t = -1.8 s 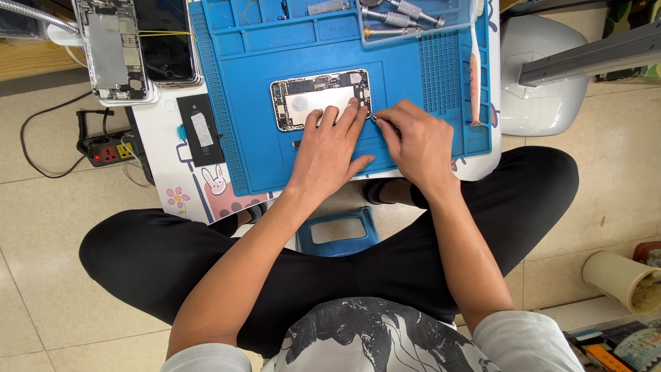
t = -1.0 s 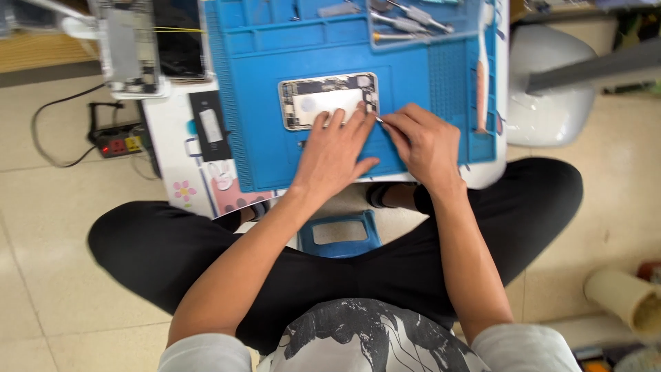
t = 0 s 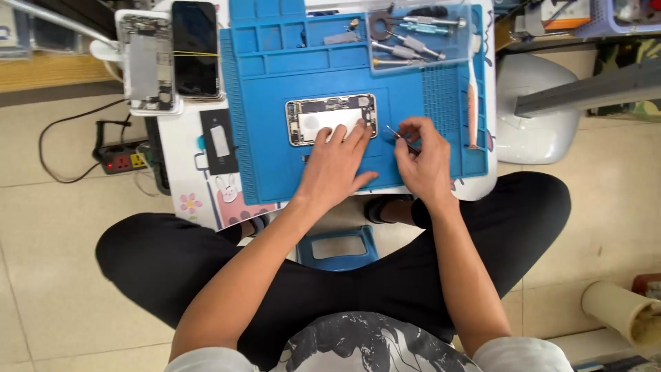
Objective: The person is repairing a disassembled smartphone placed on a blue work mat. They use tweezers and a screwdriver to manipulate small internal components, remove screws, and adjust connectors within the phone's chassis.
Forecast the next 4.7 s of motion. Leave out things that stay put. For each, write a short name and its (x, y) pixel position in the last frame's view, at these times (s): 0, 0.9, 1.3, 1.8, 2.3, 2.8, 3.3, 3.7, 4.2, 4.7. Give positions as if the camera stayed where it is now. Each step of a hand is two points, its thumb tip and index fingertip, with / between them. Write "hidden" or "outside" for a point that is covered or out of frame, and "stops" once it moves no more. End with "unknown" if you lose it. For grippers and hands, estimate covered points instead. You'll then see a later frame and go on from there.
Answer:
curved metal tweezers: (405, 141) (401, 147) (400, 148) (392, 151) (388, 154) (415, 125) (433, 115) (426, 135) (403, 140) (399, 140)
right hand: (402, 139)/(402, 128) (388, 143)/(383, 139) (389, 140)/(382, 138) (385, 142)/(379, 139) (384, 146)/(379, 141) (419, 134)/(400, 135) (437, 122)/(435, 103) (408, 123)/(407, 127) (385, 131)/(388, 134) (382, 130)/(386, 133)

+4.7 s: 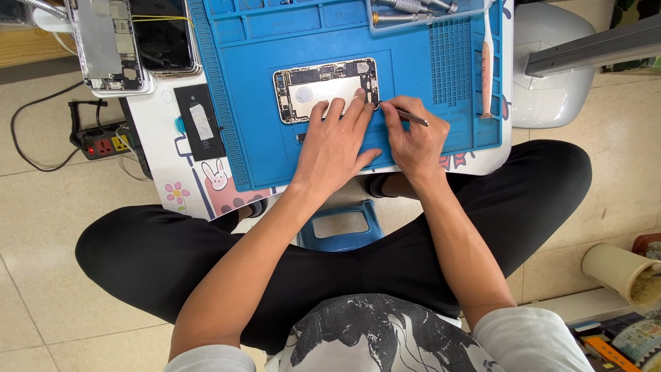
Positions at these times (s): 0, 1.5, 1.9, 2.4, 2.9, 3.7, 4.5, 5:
curved metal tweezers: (404, 113) (409, 103) (408, 100) (407, 103) (420, 100) (446, 95) (421, 87) (423, 88)
left hand: (378, 153)/(370, 107) (377, 152)/(370, 108) (377, 152)/(371, 107) (377, 153)/(371, 108) (365, 119)/(360, 99) (307, 90)/(311, 89) (277, 137)/(277, 138) (268, 135)/(271, 134)
right hand: (384, 101)/(388, 105) (390, 94)/(391, 98) (390, 94)/(391, 97) (389, 96)/(390, 98) (396, 97)/(392, 105) (433, 82)/(427, 81) (409, 77)/(407, 74) (413, 78)/(414, 71)

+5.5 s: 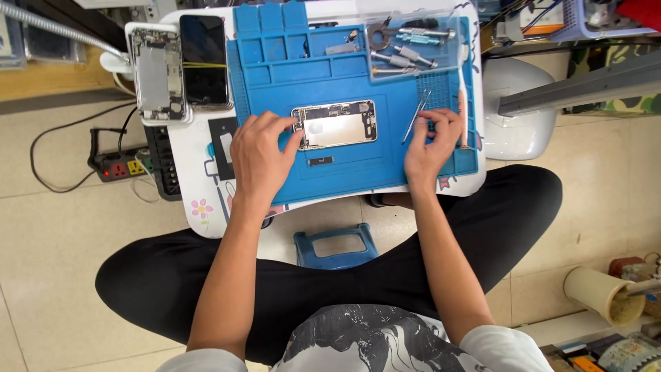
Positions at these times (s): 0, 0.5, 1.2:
left hand: (300, 132)/(295, 121) (309, 144)/(298, 129) (321, 146)/(321, 144)
right hand: (420, 117)/(419, 115) (419, 116)/(425, 101) (439, 119)/(417, 131)

